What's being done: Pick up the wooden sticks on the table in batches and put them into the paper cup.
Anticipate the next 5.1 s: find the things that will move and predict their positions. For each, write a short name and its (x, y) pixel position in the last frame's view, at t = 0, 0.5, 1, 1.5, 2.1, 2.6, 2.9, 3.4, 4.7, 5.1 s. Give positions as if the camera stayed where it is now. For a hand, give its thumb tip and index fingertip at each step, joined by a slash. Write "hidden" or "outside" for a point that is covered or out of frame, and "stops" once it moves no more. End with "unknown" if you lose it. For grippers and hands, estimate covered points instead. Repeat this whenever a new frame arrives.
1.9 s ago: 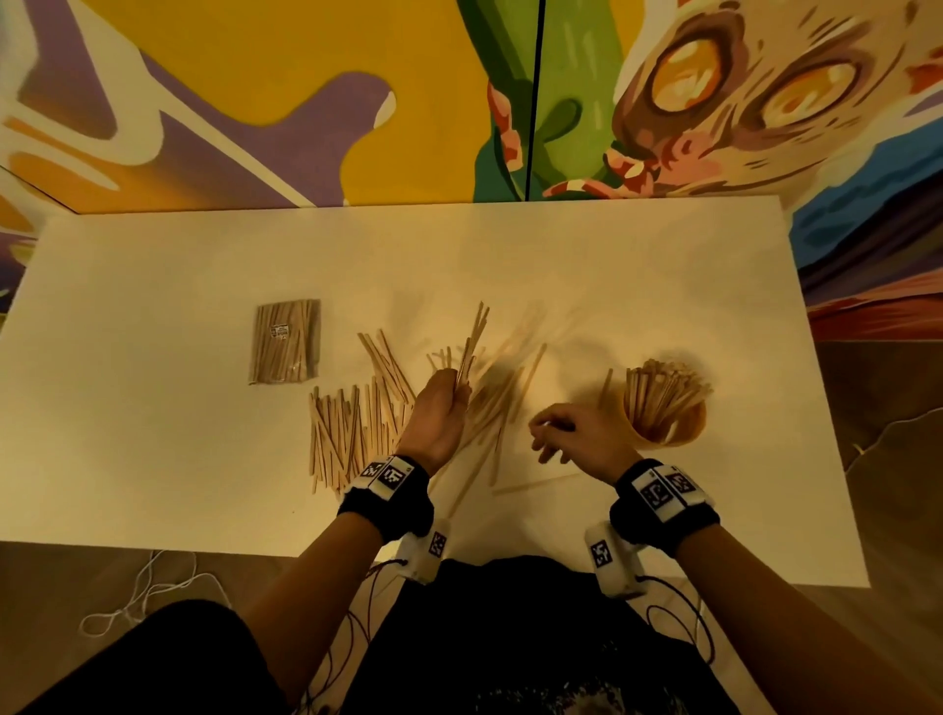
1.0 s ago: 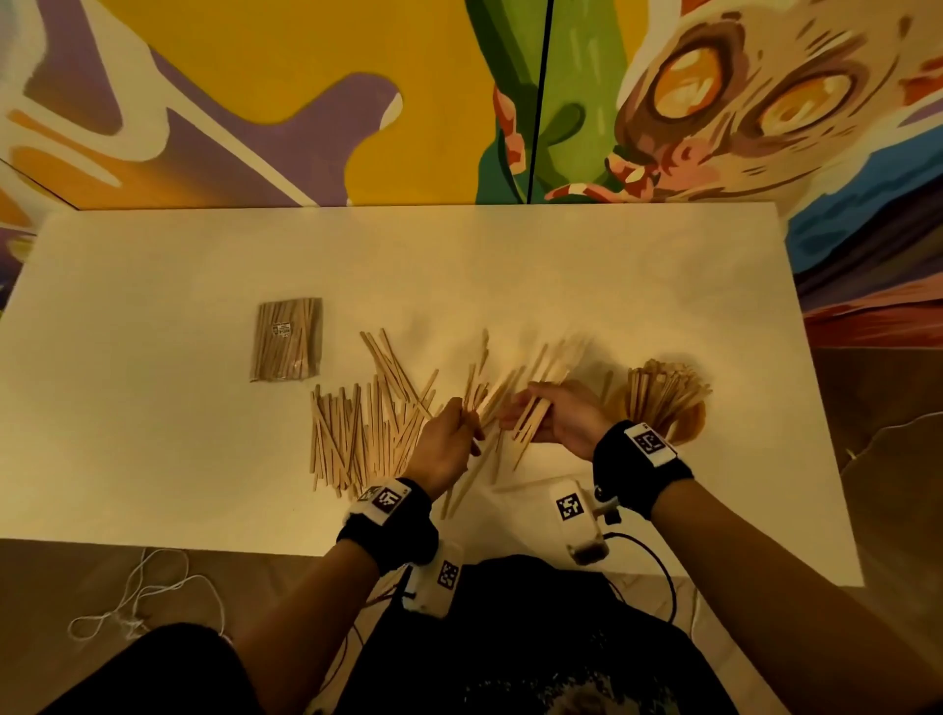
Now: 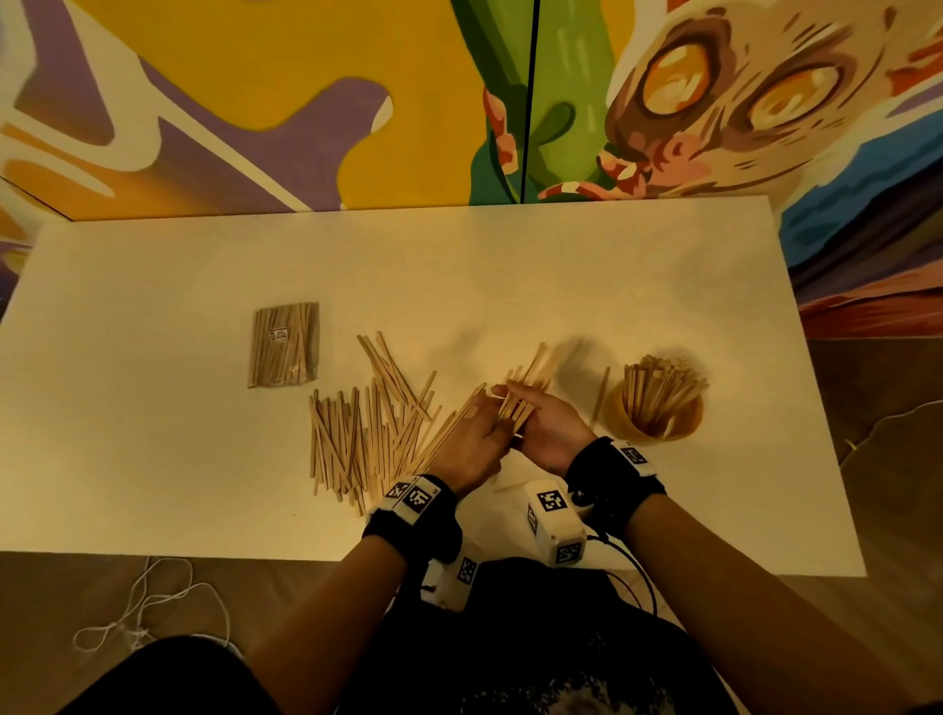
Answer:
bundle of wooden sticks: (519, 401) (523, 403) (521, 419) (521, 411) (523, 417) (508, 430) (507, 434) (501, 405) (496, 411) (496, 442)
left hand: (507, 416)/(512, 420) (535, 417)/(525, 434) (510, 401)/(532, 431) (534, 409)/(536, 424) (524, 425)/(517, 446) (520, 445)/(507, 466) (517, 452)/(511, 460) (511, 417)/(503, 434) (511, 426)/(492, 455) (506, 459)/(507, 473)
right hand: (506, 384)/(493, 393) (515, 376)/(508, 396) (527, 376)/(519, 395) (512, 383)/(500, 400) (545, 358)/(537, 365) (514, 391)/(521, 405) (510, 412)/(509, 414) (529, 361)/(512, 392) (555, 335)/(522, 351) (486, 442)/(490, 438)

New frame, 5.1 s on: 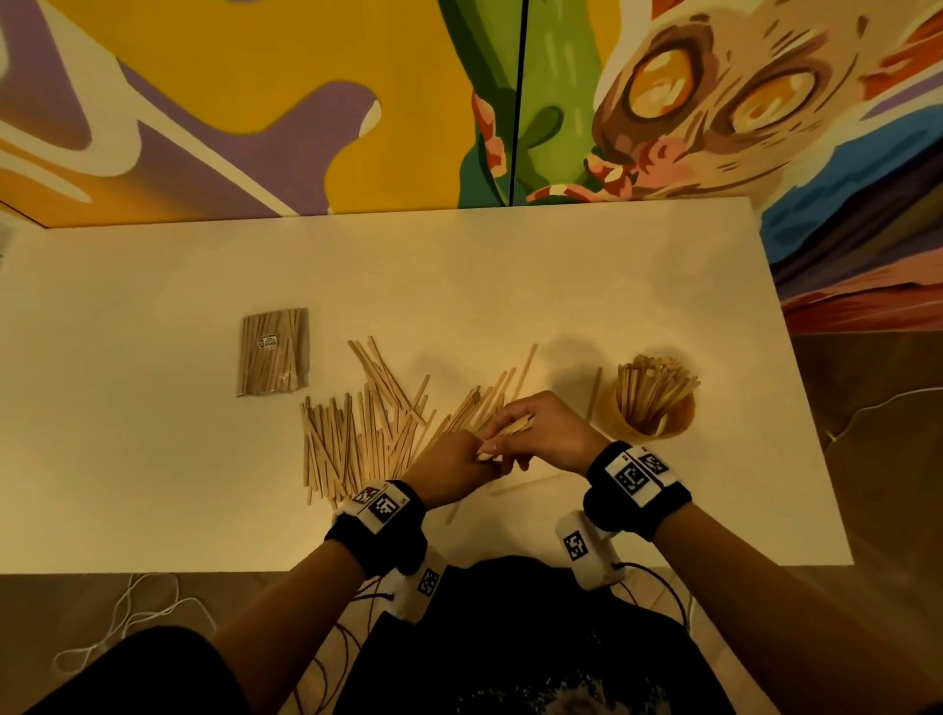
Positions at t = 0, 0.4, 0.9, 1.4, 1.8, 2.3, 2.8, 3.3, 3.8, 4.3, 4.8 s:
bundle of wooden sticks: (494, 445) (490, 442) (474, 438) (483, 431) (481, 434) (504, 435) (602, 423) (671, 389) (656, 392) hidden hidden
bundle of wooden sticks: hidden hidden hidden hidden hidden hidden (459, 428) (459, 428) (459, 428) (468, 425) (481, 424)
left hand: (504, 461)/(505, 476) (489, 449)/(481, 463) (451, 399)/(468, 431) (468, 409)/(477, 422) (470, 414)/(479, 420) (492, 413)/(502, 422) (554, 409)/(562, 422) (508, 453)/(515, 462) (453, 477)/(448, 456) (481, 467)/(440, 417) (474, 463)/(457, 426)
right hand: (484, 446)/(488, 441) (506, 441)/(503, 436) (489, 428)/(487, 425) (498, 407)/(491, 413) (501, 424)/(497, 421) (518, 426)/(514, 421) (636, 418)/(632, 417) (674, 409)/(673, 412) (660, 393)/(658, 377) (674, 360)/(664, 381) (616, 491)/(620, 509)

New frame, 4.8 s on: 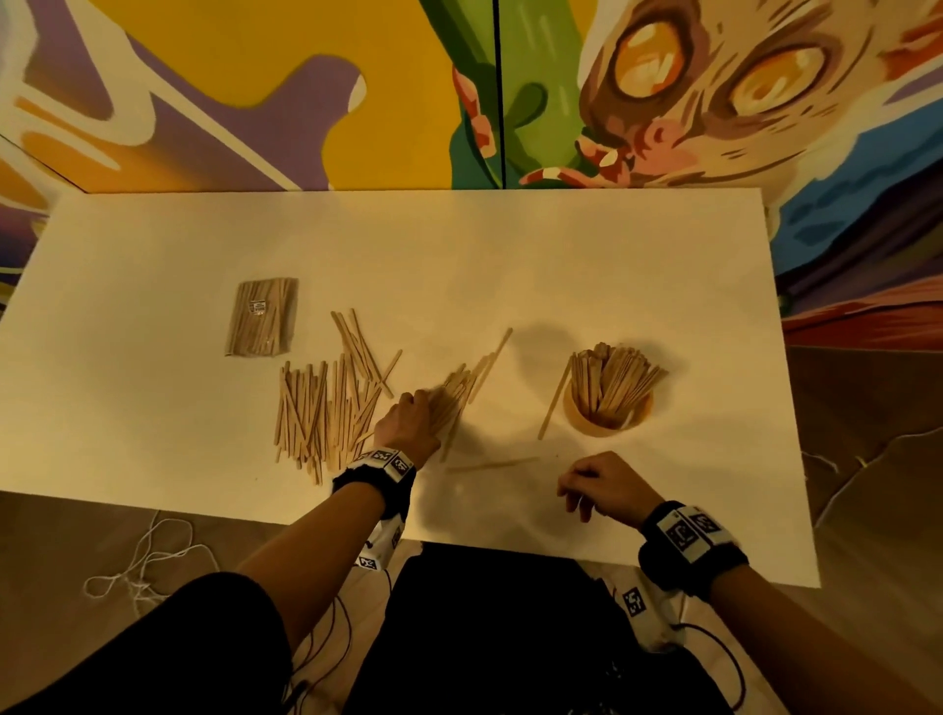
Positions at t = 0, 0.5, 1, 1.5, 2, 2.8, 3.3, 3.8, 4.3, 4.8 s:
bundle of wooden sticks: (443, 401) (448, 405) (444, 399) (491, 449) (484, 457) (390, 441) (371, 446) (384, 449) (403, 459) (430, 482)
left hand: (435, 439)/(424, 402) (444, 419)/(431, 398) (431, 408)/(423, 415) (487, 462)/(486, 475) (487, 481)/(484, 478) (409, 454)/(419, 403) (363, 434)/(360, 456) (373, 417)/(386, 448) (395, 432)/(410, 447) (419, 454)/(430, 459)
right hand: (562, 479)/(563, 497) (584, 498)/(583, 512) (522, 442)/(517, 452) (521, 407)/(507, 427) (508, 423)/(497, 441) (389, 441)/(389, 437) (403, 445)/(405, 440) (404, 441)/(406, 440) (429, 449)/(429, 444) (447, 462)/(448, 467)

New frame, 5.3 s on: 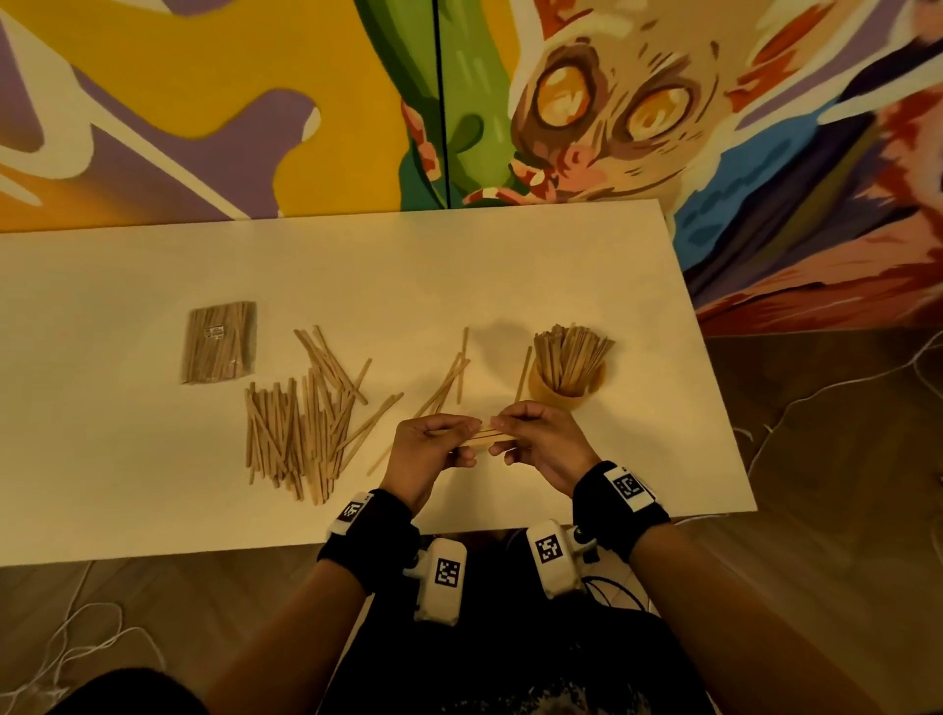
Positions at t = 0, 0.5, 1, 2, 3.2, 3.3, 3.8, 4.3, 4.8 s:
bundle of wooden sticks: (483, 438) (499, 419) (609, 365) (559, 347) hidden hidden hidden hidden hidden
bundle of wooden sticks: (273, 433) (273, 433) (273, 433) (273, 433) (305, 416) (302, 413) (279, 407) (311, 380) (415, 417)
left hand: (473, 425)/(478, 423) (471, 403)/(488, 414) (404, 451)/(416, 462) (306, 463)/(315, 464) (302, 422)/(294, 429) (293, 421)/(290, 429) (279, 411)/(284, 419) (304, 374)/(322, 376) (412, 411)/(425, 425)
right hand: (492, 422)/(496, 421) (523, 410)/(528, 404) (615, 362)/(620, 357) (560, 343)/(561, 339) (439, 447)/(437, 458) (441, 445)/(439, 456) (448, 441)/(446, 451) (452, 440)/(452, 451) (463, 355)/(455, 378)

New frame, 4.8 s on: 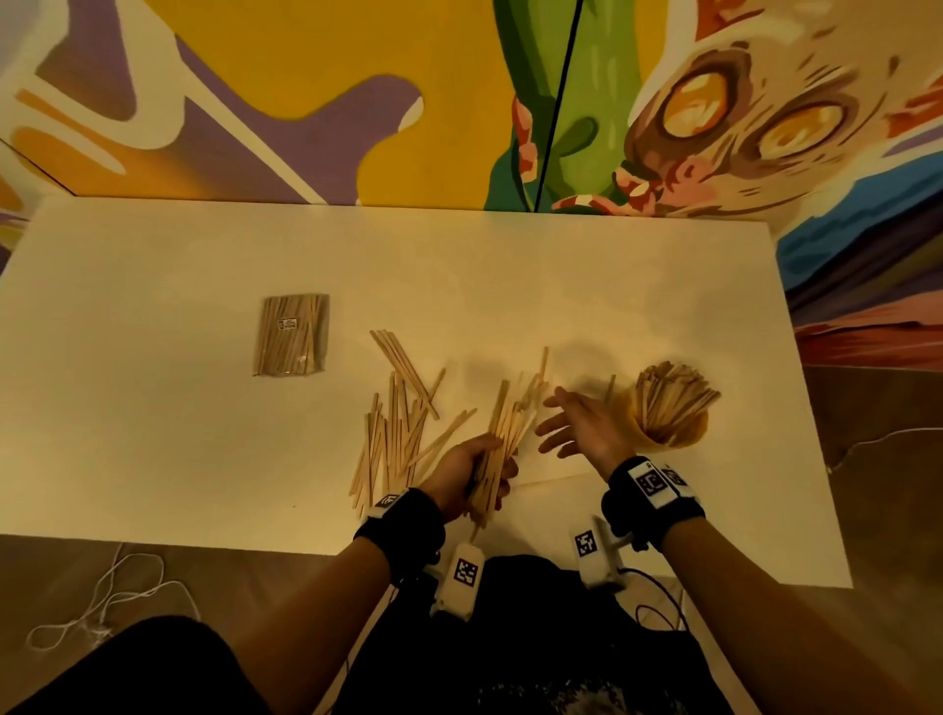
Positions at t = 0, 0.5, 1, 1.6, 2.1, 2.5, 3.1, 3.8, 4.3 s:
bundle of wooden sticks: (498, 448) (531, 473) (535, 462) (533, 460) (530, 457) (536, 456) (525, 459) (524, 438) (530, 430)
left hand: (497, 442)/(510, 460) (535, 460)/(555, 479) (555, 477)/(551, 466) (534, 476)/(523, 463) (528, 477)/(527, 424) (523, 465)/(531, 424) (523, 475)/(522, 446) (514, 419)/(518, 424) (524, 436)/(527, 422)
right hand: (557, 388)/(542, 409) (560, 412)/(549, 420) (551, 425)/(548, 436) (531, 450)/(536, 444) (523, 448)/(521, 445) (534, 437)/(527, 442) (532, 450)/(524, 446) (536, 431)/(532, 428) (551, 395)/(546, 419)

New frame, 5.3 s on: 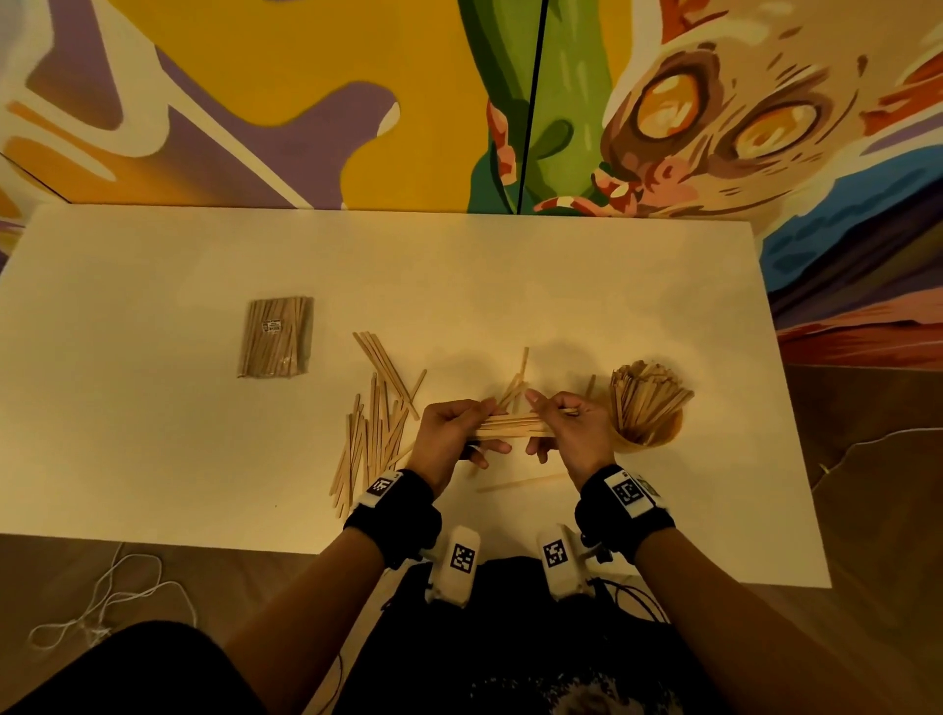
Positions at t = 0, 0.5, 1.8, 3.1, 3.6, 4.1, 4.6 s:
bundle of wooden sticks: (511, 426) (535, 426) (634, 403) hidden hidden hidden hidden
bundle of wooden sticks: (370, 441) (370, 441) (370, 441) (384, 430) (396, 422) (386, 416) (437, 430)
left hand: (492, 402)/(503, 418) (516, 406)/(526, 419) (563, 433)/(574, 450) (416, 446)/(369, 422) (405, 442)/(389, 423) (368, 440)/(375, 413) (421, 451)/(428, 453)
right hand: (528, 394)/(533, 420) (539, 416)/(547, 409) (632, 419)/(641, 426) (535, 479)/(537, 491) (534, 499)/(534, 509) (526, 485)/(528, 496) (507, 407)/(503, 420)

